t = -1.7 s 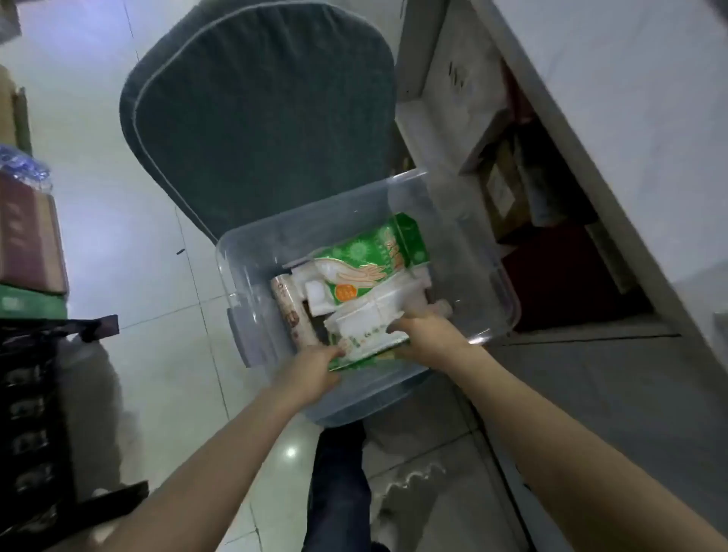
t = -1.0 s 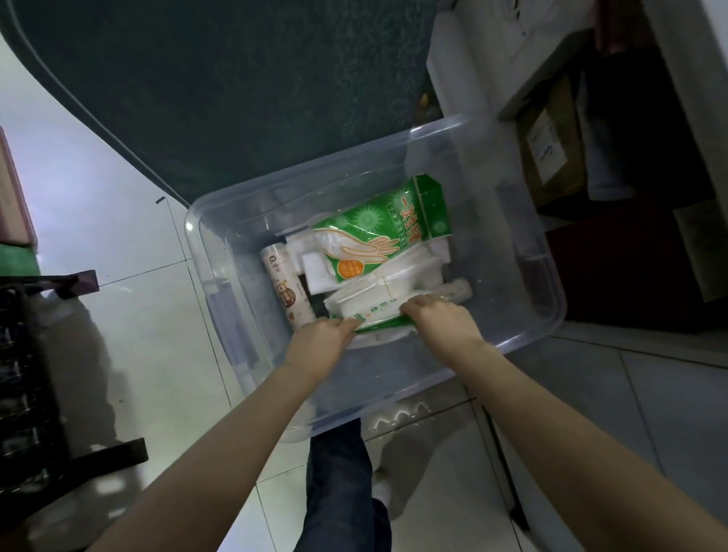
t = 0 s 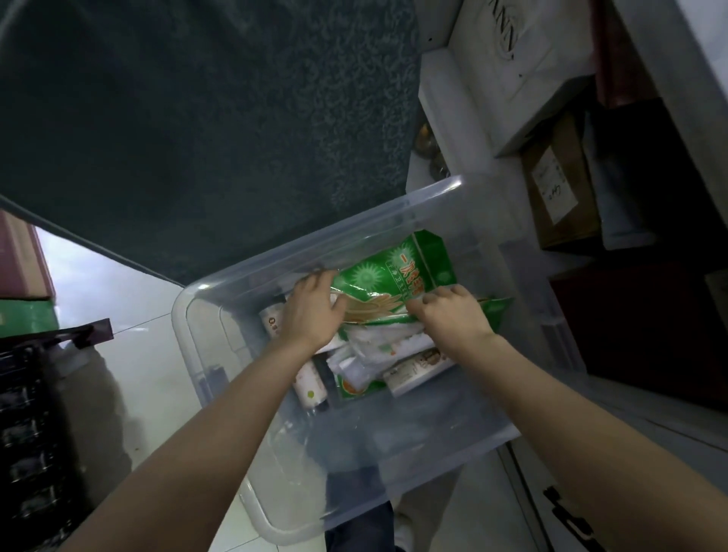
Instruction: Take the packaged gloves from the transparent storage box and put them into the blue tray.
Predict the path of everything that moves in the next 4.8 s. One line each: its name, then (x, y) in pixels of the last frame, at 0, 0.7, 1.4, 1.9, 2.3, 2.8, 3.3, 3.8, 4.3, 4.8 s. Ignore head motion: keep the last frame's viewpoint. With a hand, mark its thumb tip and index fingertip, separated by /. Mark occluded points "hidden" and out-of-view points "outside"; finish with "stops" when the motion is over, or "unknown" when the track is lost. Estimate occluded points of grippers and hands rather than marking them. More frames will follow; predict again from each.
white and green glove packs: (400, 321) (431, 341) hidden hidden hidden outside outside hidden hidden hidden
green glove pack with hand picture: (381, 279) (424, 306) outside hidden outside outside outside stops
left hand: (343, 293)/(334, 270) (399, 336)/(401, 320) unknown
right hand: (432, 319)/(417, 307) (439, 332)/(432, 319) unknown

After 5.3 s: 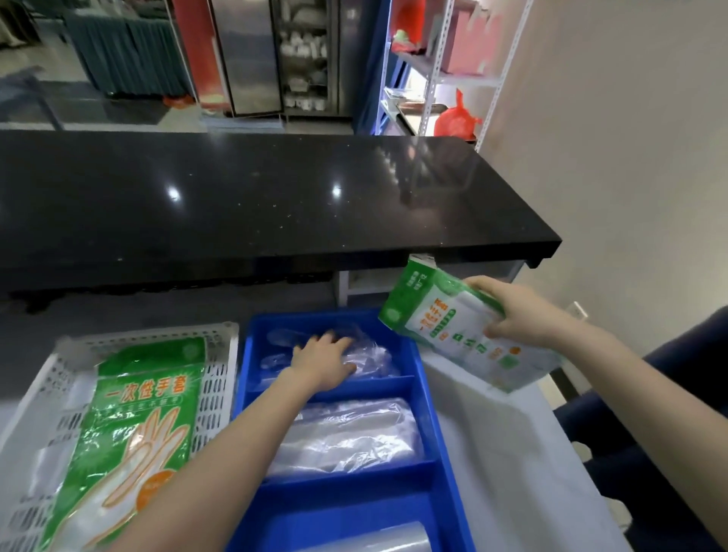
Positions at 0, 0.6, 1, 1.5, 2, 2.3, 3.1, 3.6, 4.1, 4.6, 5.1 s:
white and green glove packs: (469, 328) (349, 312) (329, 341) (321, 338) (318, 336) (330, 343) (328, 347) (327, 348) (317, 352) stops
green glove pack with hand picture: (131, 438) (131, 438) (131, 438) (131, 438) (131, 438) (131, 438) (131, 438) (131, 438) (131, 438) (151, 430) (153, 444)
loose clear plastic gloves: (336, 356) (328, 375) (333, 389) (333, 372) (336, 371) (333, 376) (333, 375) (329, 383) stops
left hand: (353, 365)/(352, 337) (337, 389)/(351, 375) (326, 392)/(350, 366) (326, 377)/(347, 346) (341, 374)/(343, 353) (314, 373)/(322, 350) (307, 375)/(306, 373) (311, 381)/(306, 391) (207, 372)/(210, 365) (122, 458)/(78, 430) (126, 477)/(85, 487)
right hand: (487, 333)/(457, 287) (373, 303)/(335, 274) (346, 341)/(315, 313) (340, 329)/(317, 292) (332, 359)/(329, 334) (369, 367)/(357, 359) (364, 364)/(360, 350) (356, 376)/(355, 380) (313, 363)/(311, 353) (170, 443)/(160, 423) (153, 449)/(132, 420)

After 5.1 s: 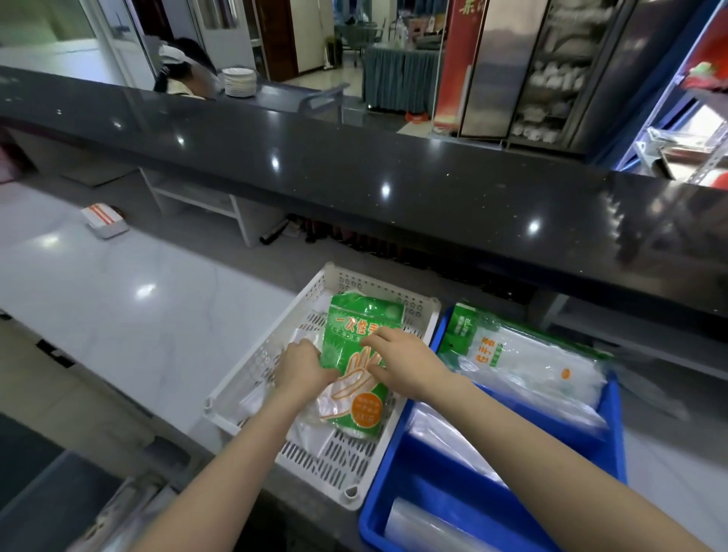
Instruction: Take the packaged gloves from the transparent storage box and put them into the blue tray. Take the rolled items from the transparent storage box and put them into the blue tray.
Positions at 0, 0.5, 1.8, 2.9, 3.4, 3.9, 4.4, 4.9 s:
white and green glove packs: (523, 359) (523, 359) (536, 369) (526, 362) stops
green glove pack with hand picture: (357, 362) (374, 326) (569, 302) (521, 323) (537, 334) stops
left hand: (340, 373)/(320, 363) (350, 331)/(353, 310) (518, 385)/(530, 338) (506, 368)/(532, 329) (509, 365)/(529, 324) (496, 385)/(506, 372) (298, 414)/(305, 396) outside
right hand: (368, 362)/(360, 336) (387, 326)/(379, 305) (606, 307)/(597, 286) (535, 334)/(542, 316) (545, 352)/(556, 331) (550, 420)/(557, 403) (346, 420)/(341, 407) outside

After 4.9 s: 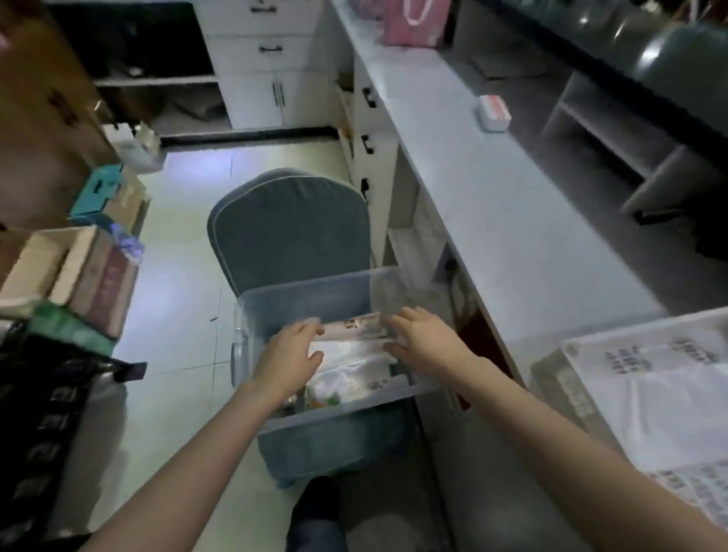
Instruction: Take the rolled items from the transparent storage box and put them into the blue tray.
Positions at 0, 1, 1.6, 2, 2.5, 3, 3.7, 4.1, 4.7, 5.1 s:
white labelled roll: hidden (280, 352) (284, 349) (285, 341) (353, 311) (614, 462) outside outside outside outside
white labelled roll: (353, 328) (341, 332) (344, 334) (354, 334) (423, 324) outside outside outside outside outside
left hand: (318, 351)/(322, 331) (290, 364)/(287, 336) (299, 375)/(290, 336) (297, 354)/(286, 332) (344, 345)/(360, 299) (545, 470)/(629, 424) outside outside outside outside
right hand: (383, 343)/(379, 317) (344, 338)/(341, 320) (348, 340)/(344, 324) (352, 344)/(357, 325) (413, 339)/(430, 311) outside outside outside outside outside

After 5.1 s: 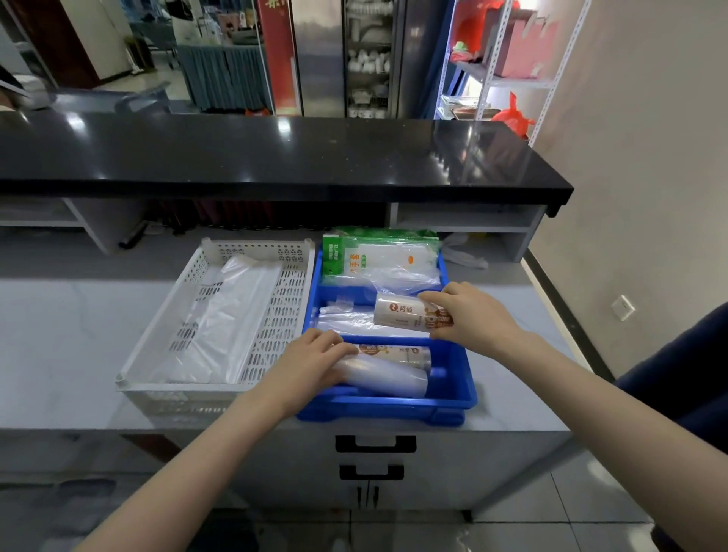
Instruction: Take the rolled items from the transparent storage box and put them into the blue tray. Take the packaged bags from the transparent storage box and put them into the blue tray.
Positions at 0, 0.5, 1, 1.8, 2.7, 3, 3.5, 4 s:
white labelled roll: (425, 315) (392, 334) (361, 371) (369, 388) stops
plain translucent bag roll: (370, 374) (283, 339) (295, 317) (366, 361) (368, 369) stops
left hand: (348, 372)/(357, 346) (254, 348)/(259, 319) (266, 331)/(266, 306) (342, 368)/(349, 343) outside outside outside outside
right hand: (428, 331)/(420, 297) (397, 354)/(390, 323) (361, 384)/(358, 352) (389, 371)/(379, 342) (93, 540)/(80, 525) outside outside outside

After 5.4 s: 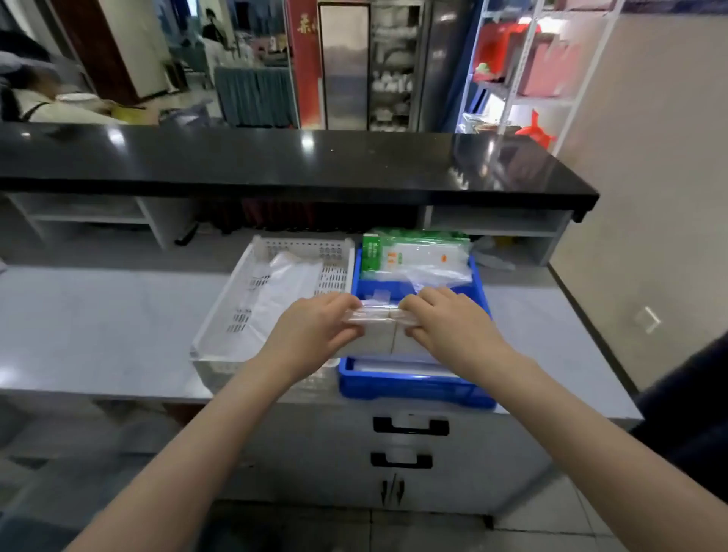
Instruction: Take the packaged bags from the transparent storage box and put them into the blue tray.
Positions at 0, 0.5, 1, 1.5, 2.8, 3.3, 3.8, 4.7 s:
rubber-banded bundle of bags: (387, 328) (423, 291) (466, 286) (464, 284) (423, 285) (423, 284) (417, 291) (394, 297)
folded clear plastic bags: (406, 316) (406, 316) (421, 320) (425, 321) (431, 306) (430, 301) (416, 301) (392, 309)
left hand: (363, 329)/(357, 308) (397, 288)/(393, 275) (403, 326)/(404, 301) (400, 329)/(402, 307) (399, 310)/(410, 293) (403, 311)/(412, 287) (399, 303)/(402, 278) (369, 308)/(374, 287)
right hand: (407, 324)/(401, 302) (448, 280)/(444, 268) (484, 273)/(479, 265) (483, 271)/(477, 262) (433, 277)/(430, 265) (424, 273)/(424, 279) (433, 288)/(432, 281) (413, 303)/(406, 295)

